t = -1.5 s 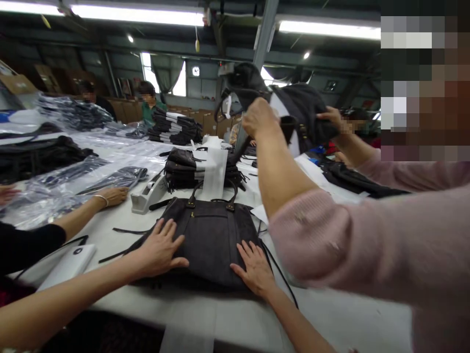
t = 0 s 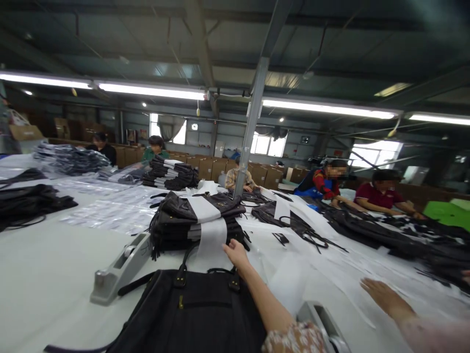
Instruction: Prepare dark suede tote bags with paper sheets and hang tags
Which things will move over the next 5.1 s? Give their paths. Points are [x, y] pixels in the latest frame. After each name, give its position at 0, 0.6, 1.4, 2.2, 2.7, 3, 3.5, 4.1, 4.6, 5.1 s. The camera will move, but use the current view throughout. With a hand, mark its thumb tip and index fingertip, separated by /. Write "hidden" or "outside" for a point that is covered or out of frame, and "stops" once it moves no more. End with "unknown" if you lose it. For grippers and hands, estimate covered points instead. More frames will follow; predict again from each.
stack of dark suede tote bags: [198, 316] [195, 340] outside outside outside stops
white paper strip: [211, 243] [217, 249] outside outside outside [196, 344] outside outside outside outside
right hand: [222, 244]/[224, 238] [215, 265]/[213, 267] outside outside [201, 298]/[203, 282] [196, 292]/[202, 276] [196, 332]/[199, 306] unknown

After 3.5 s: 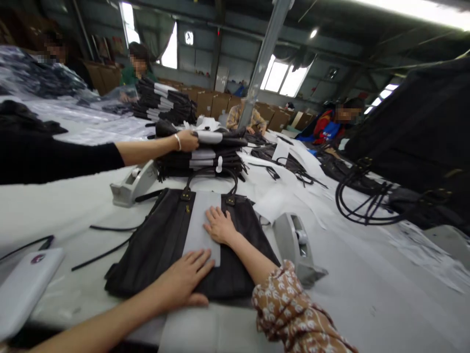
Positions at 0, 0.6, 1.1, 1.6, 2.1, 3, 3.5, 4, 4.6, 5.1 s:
white paper strip: [203, 233] [202, 244] [205, 240] [206, 236] [207, 234] [205, 244] [204, 261] [207, 253] [205, 249] [206, 249]
left hand: [208, 307]/[216, 263] [203, 307]/[215, 270] [201, 306]/[216, 273] [200, 309]/[219, 272] [205, 295]/[213, 267] [205, 298]/[211, 270] unknown
right hand: [206, 225]/[207, 213] outside/[199, 350] outside [216, 262]/[209, 246] [214, 253]/[210, 238] outside/[209, 338] [212, 316]/[205, 306] [218, 264]/[222, 273] [216, 259]/[218, 264] [218, 252]/[222, 244]

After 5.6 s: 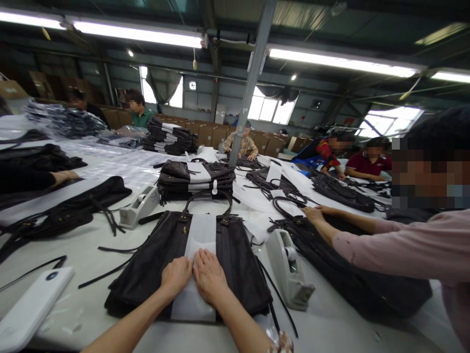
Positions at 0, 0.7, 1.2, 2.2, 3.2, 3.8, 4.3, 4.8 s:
left hand: [191, 260]/[187, 270] [187, 259]/[185, 266] [210, 283]/[205, 255] [211, 290]/[213, 271] stops
right hand: [195, 267]/[195, 253] [192, 270]/[192, 255] [194, 268]/[194, 253] [195, 242]/[197, 230] [300, 276]/[299, 282] [297, 276]/[302, 288] [299, 274]/[302, 281] [292, 270]/[300, 271]

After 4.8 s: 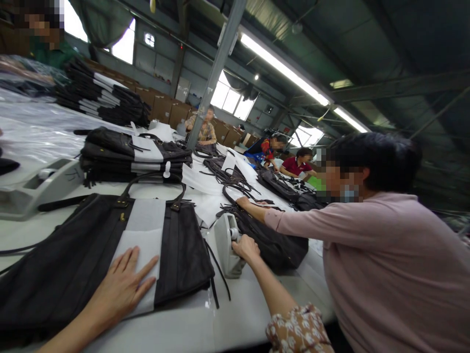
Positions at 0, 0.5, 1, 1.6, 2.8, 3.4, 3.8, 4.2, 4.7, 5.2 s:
right hand: [234, 244]/[240, 243] [235, 247]/[237, 241] [239, 241]/[239, 245] [237, 243]/[238, 246] [236, 242]/[235, 247] [237, 240]/[242, 236] [247, 257]/[250, 253] [244, 268]/[244, 274] [245, 270]/[243, 273] [241, 266]/[239, 269]

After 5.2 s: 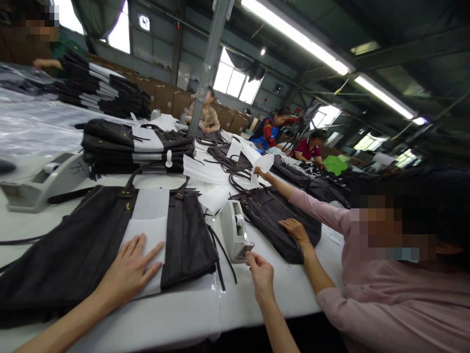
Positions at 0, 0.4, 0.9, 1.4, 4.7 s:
right hand: [247, 251]/[246, 254] [250, 266]/[249, 270] [187, 234]/[189, 240] [141, 218]/[139, 218] [254, 261]/[251, 269]

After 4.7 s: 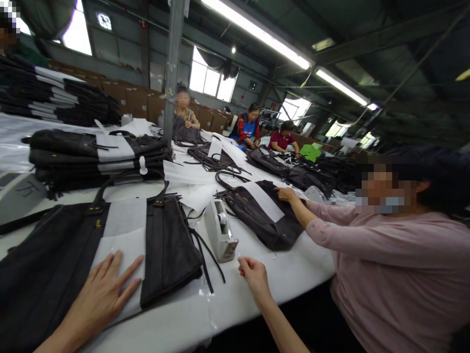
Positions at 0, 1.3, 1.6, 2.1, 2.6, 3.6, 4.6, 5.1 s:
stack of dark suede tote bags: [107, 265] [107, 265] [107, 265] [107, 265] [107, 265] [107, 265] [115, 251] [110, 253]
white paper strip: hidden [122, 240] [122, 236] [120, 240] [123, 241] [122, 244] [113, 250] [111, 254]
right hand: [238, 255]/[236, 264] [135, 224]/[129, 222] [120, 205]/[132, 203] [121, 238]/[126, 223] [163, 238]/[164, 223] [253, 241]/[233, 235] [183, 241]/[194, 237] [184, 236]/[195, 236]

